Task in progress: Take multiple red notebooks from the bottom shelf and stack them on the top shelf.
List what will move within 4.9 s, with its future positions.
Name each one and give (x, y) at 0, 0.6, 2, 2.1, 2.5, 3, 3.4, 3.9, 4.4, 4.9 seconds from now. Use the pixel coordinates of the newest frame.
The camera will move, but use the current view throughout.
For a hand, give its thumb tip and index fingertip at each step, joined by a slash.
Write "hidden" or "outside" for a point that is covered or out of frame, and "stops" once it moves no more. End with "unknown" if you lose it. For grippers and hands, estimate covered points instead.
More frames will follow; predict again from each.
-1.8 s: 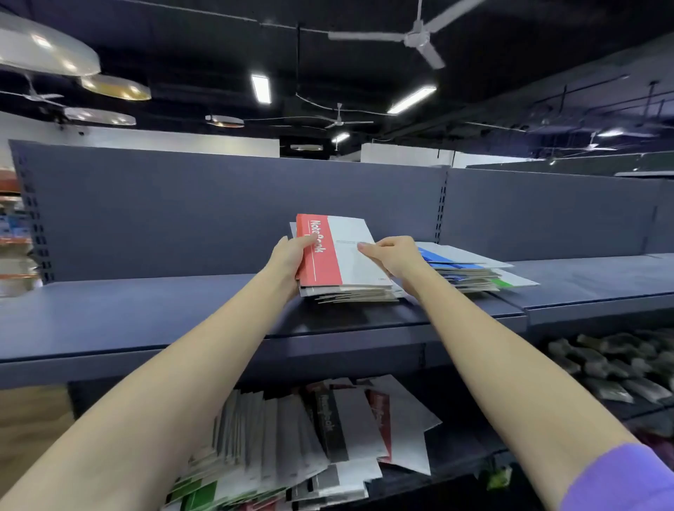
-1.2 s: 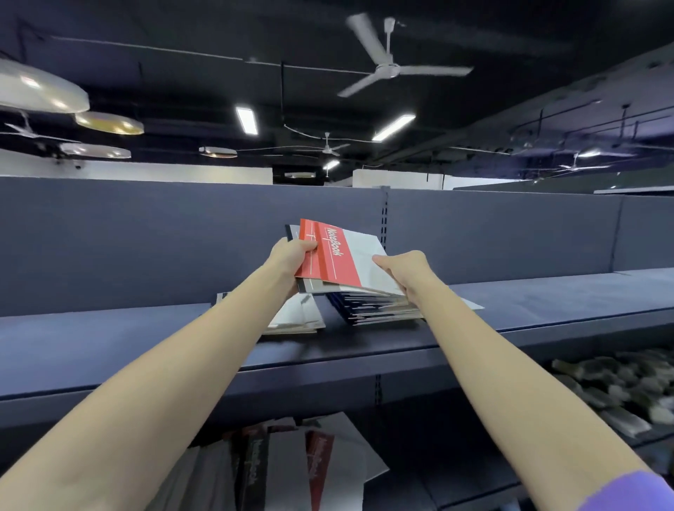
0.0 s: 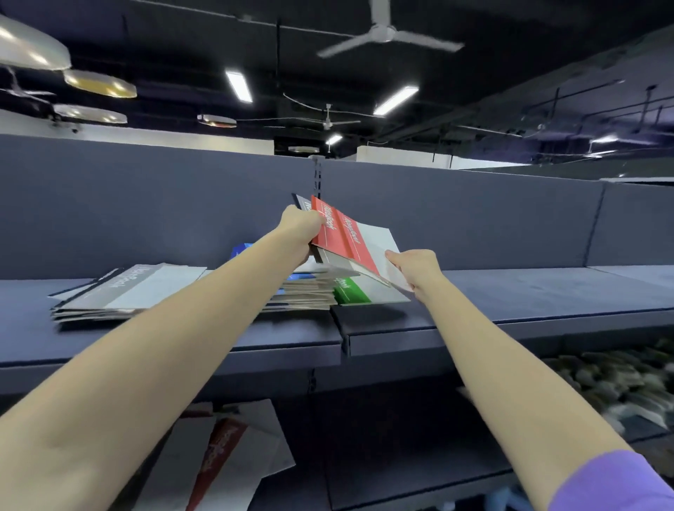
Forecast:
red and white notebook: (371, 256) (425, 287) hidden hidden hidden hidden hidden hidden hidden hidden
red and white notebook: (330, 229) (386, 241) (433, 282) stops
gray and white notebook: (301, 202) (355, 209) (386, 264) (387, 261) (400, 253) (414, 270) (358, 230) (154, 268) (148, 290) (138, 290)
left hand: (318, 219)/(309, 216) (370, 224)/(359, 219) (374, 251)/(368, 248) (375, 249)/(369, 246) (381, 244)/(376, 240) (397, 257)/(389, 255) (341, 203)/(336, 204) (125, 257)/(116, 250) (122, 282)/(106, 283) (124, 276)/(121, 277)
right hand: (387, 255)/(409, 263) (448, 277)/(447, 272) (464, 281)/(462, 278) (468, 280)/(466, 276) (460, 283)/(450, 280) (434, 261)/(441, 269) (389, 242)/(390, 250) (244, 255)/(245, 261) (173, 273)/(175, 275) (166, 280)/(168, 280)

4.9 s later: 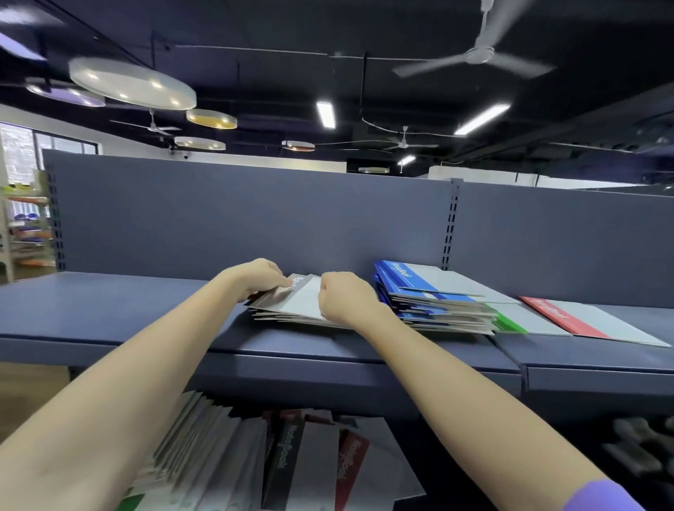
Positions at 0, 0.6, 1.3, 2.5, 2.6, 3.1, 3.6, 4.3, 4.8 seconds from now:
gray and white notebook: (303, 464) (303, 464) (303, 464) (303, 464) (301, 465) (298, 464) (299, 458) (302, 472) (302, 477)
red and white notebook: (364, 471) (364, 471) (364, 471) (364, 471) (364, 471) (364, 471) (358, 484) (381, 484) outside
left hand: (290, 284)/(283, 284) (316, 283)/(312, 284) (395, 427)/(387, 436) outside/(273, 489) outside/(275, 479) outside outside/(261, 510) outside outside
right hand: (331, 290)/(328, 290) (351, 294)/(336, 293) (411, 423)/(404, 426) (312, 483)/(320, 497) (314, 485)/(320, 494) (313, 475)/(319, 490) (363, 496)/(388, 499) (401, 483)/(410, 478) (368, 499)/(375, 494)

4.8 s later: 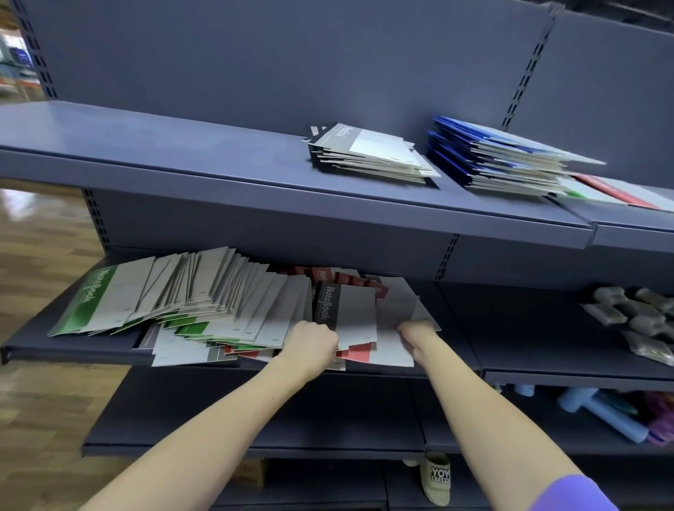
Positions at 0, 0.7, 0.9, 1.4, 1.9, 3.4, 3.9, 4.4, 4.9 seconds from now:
gray and white notebook: (347, 314) (409, 348) (414, 345) (473, 350) (508, 386) (520, 167) (427, 112) (362, 124) (383, 143)
gray and white notebook: hidden (365, 323) (374, 320) (433, 339) hidden (518, 253) (415, 174) (292, 111) (292, 74)
gray and white notebook: hidden (351, 323) (357, 321) (417, 331) hidden (516, 266) (414, 186) hidden hidden
red and white notebook: (388, 339) (403, 304) (410, 305) (467, 297) (507, 326) (494, 274) (392, 194) (287, 158) (284, 130)
left hand: (320, 343)/(317, 349) (405, 391)/(389, 369) (401, 369)/(390, 355) (445, 355)/(405, 316) (513, 388)/(469, 342) (544, 141)/(508, 117) (399, 72)/(393, 76) (281, 78)/(286, 86) (255, 58)/(267, 70)
right hand: (401, 331)/(404, 329) (415, 353)/(425, 356) (423, 355)/(431, 348) (495, 367)/(490, 355) (541, 401)/(522, 389) (572, 178)/(596, 181) (478, 113)/(486, 115) (406, 120)/(411, 117) (407, 143)/(408, 136)

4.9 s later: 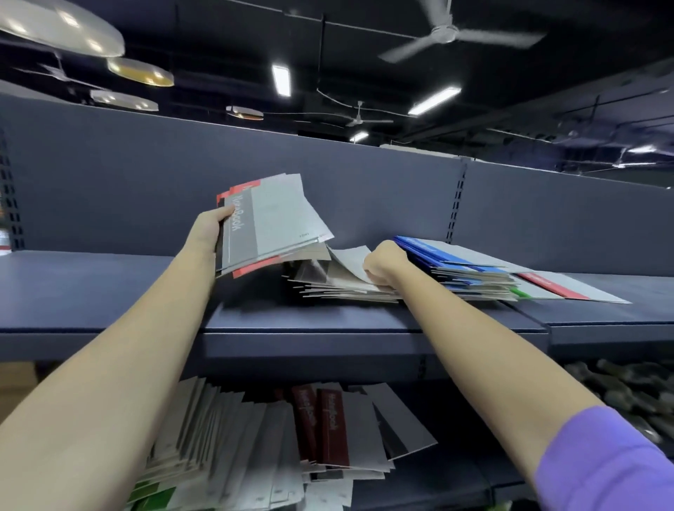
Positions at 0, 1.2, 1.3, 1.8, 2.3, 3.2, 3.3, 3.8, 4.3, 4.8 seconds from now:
gray and white notebook: (270, 220) (354, 262) (355, 263) (355, 262) (345, 266) hidden hidden hidden hidden hidden
gray and white notebook: hidden (274, 237) (273, 235) (266, 228) (262, 225) (332, 253) (340, 255) (347, 266) (371, 270) (371, 270)
red and white notebook: (263, 264) (270, 275) (272, 273) (269, 261) (268, 258) (276, 256) (278, 249) (278, 231) (335, 248) (484, 228)
red and white notebook: hidden hidden hidden hidden hidden (272, 206) (264, 204) (253, 196) (308, 201) (414, 186)
red and white notebook: hidden hidden hidden hidden hidden (236, 210) (229, 210) (214, 211) (274, 203) (377, 176)
left hand: (237, 211)/(248, 219) (244, 223)/(250, 228) (241, 220)/(246, 226) (230, 219)/(236, 221) (234, 218)/(245, 224) (262, 226)/(261, 228) (253, 224)/(252, 226) (240, 218)/(244, 222) (294, 224)/(298, 225) (393, 189)/(386, 192)
right hand: (375, 266)/(376, 263) (379, 261)/(382, 260) (379, 263)/(383, 261) (383, 262)/(384, 257) (384, 271)/(381, 270) (360, 254)/(364, 254) (373, 255)/(377, 254) (379, 262)/(377, 258) (357, 218)/(364, 241) (447, 228)/(453, 231)

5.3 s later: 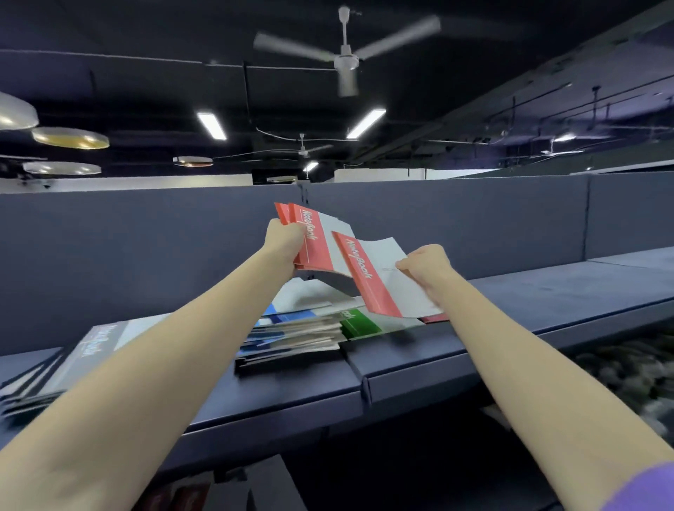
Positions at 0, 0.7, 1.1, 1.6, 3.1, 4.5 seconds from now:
red and white notebook: (385, 276) (466, 298) (466, 298) (466, 298) (466, 298) hidden
red and white notebook: (321, 237) (379, 253) (378, 258) (415, 282) hidden hidden
red and white notebook: (282, 212) (347, 210) (354, 212) (366, 258) (421, 304) (427, 297)
left hand: (300, 229)/(296, 227) (357, 232)/(356, 229) (363, 232)/(359, 231) (350, 239)/(349, 234) (368, 256)/(375, 255) (445, 350)/(445, 357)
right hand: (399, 270)/(404, 263) (424, 264)/(421, 276) (395, 262)/(404, 278) (442, 279)/(438, 278) (456, 289)/(453, 285) (500, 333)/(491, 327)

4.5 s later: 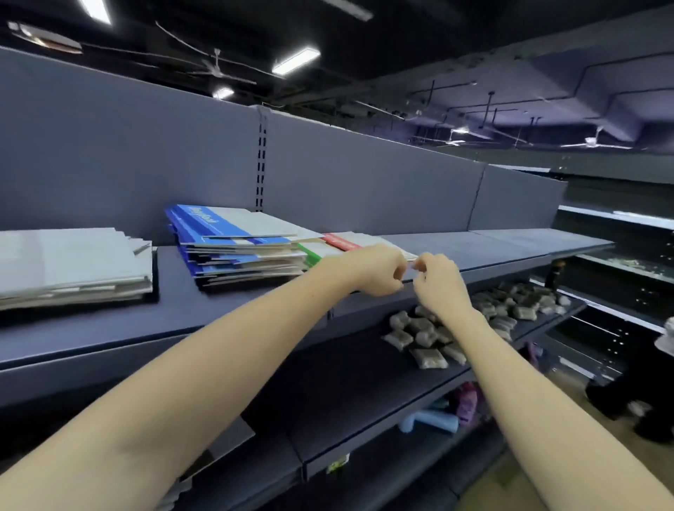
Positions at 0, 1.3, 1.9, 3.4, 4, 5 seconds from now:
bunch of red and gray notebooks: hidden (118, 460) (121, 456) (127, 506) (144, 507) (234, 491)
left hand: (392, 280)/(389, 286) outside outside outside outside outside
right hand: (426, 273)/(419, 268) outside/(91, 484) outside/(96, 484) (195, 476)/(219, 450) (226, 472)/(223, 456) (263, 494)/(263, 466)

